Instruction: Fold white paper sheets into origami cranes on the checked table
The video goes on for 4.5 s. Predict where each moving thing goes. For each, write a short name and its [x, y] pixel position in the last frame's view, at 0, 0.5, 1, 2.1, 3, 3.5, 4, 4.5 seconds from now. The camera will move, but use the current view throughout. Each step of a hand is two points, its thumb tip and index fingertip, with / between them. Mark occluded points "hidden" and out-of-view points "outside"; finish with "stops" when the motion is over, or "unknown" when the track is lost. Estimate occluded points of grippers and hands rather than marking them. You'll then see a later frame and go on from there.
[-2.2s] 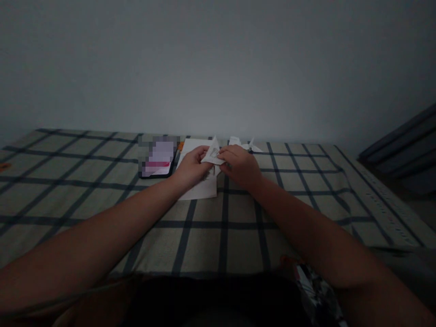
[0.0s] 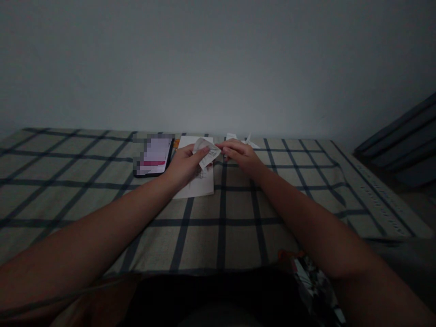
right hand: [223, 150]/[215, 149] [218, 159]/[213, 149] [217, 164]/[213, 152] [216, 166]/[214, 157] [215, 165]/[214, 158] [216, 163]/[216, 157] stops

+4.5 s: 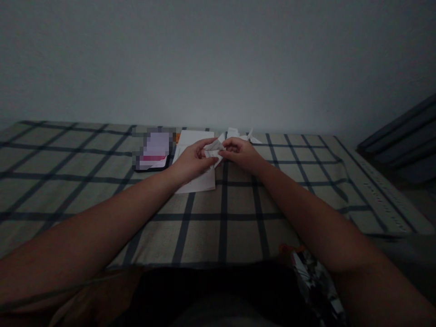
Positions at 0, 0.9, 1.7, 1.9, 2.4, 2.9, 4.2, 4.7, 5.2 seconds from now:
partly folded white origami paper: [215, 150] [213, 149] [213, 150] [214, 151] [215, 155] [214, 159] stops
left hand: [220, 160]/[219, 141] [220, 159]/[217, 139] [218, 156]/[216, 138] [219, 152]/[216, 142] [216, 151]/[216, 153] [218, 151]/[216, 154] [218, 151]/[217, 157] [218, 151]/[218, 157] [217, 151]/[216, 154]
right hand: [219, 155]/[220, 150] [219, 154]/[219, 146] [219, 154]/[221, 150] [219, 154]/[221, 151] [219, 154]/[220, 155] [219, 153]/[221, 156] [217, 157]/[217, 157] [217, 156]/[220, 158] [217, 158]/[220, 160]

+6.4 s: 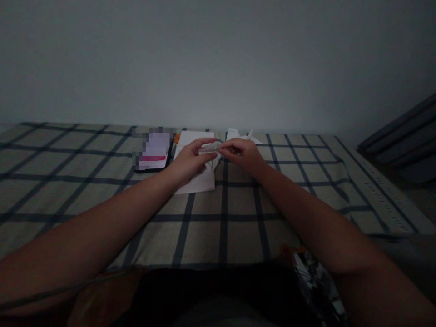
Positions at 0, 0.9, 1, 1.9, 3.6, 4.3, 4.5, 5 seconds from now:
left hand: [218, 154]/[217, 141] [217, 149]/[212, 153] unknown
right hand: [220, 152]/[218, 150] [218, 153]/[219, 152] [219, 153]/[220, 154] [217, 152]/[224, 155] [217, 154]/[223, 154] [216, 155]/[224, 155] [218, 153]/[225, 153] [219, 150]/[227, 151]

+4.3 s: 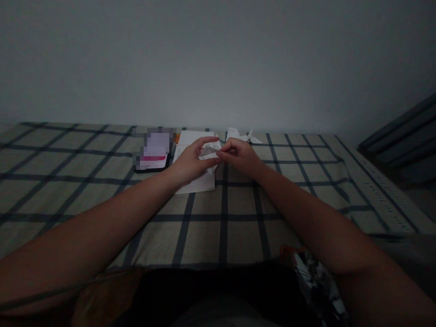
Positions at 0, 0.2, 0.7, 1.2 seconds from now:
left hand: [222, 161]/[219, 140] [223, 162]/[219, 139] [223, 165]/[218, 136] [223, 164]/[212, 134]
right hand: [216, 155]/[224, 155] [218, 152]/[225, 153] [219, 150]/[227, 151] [222, 147]/[228, 148]

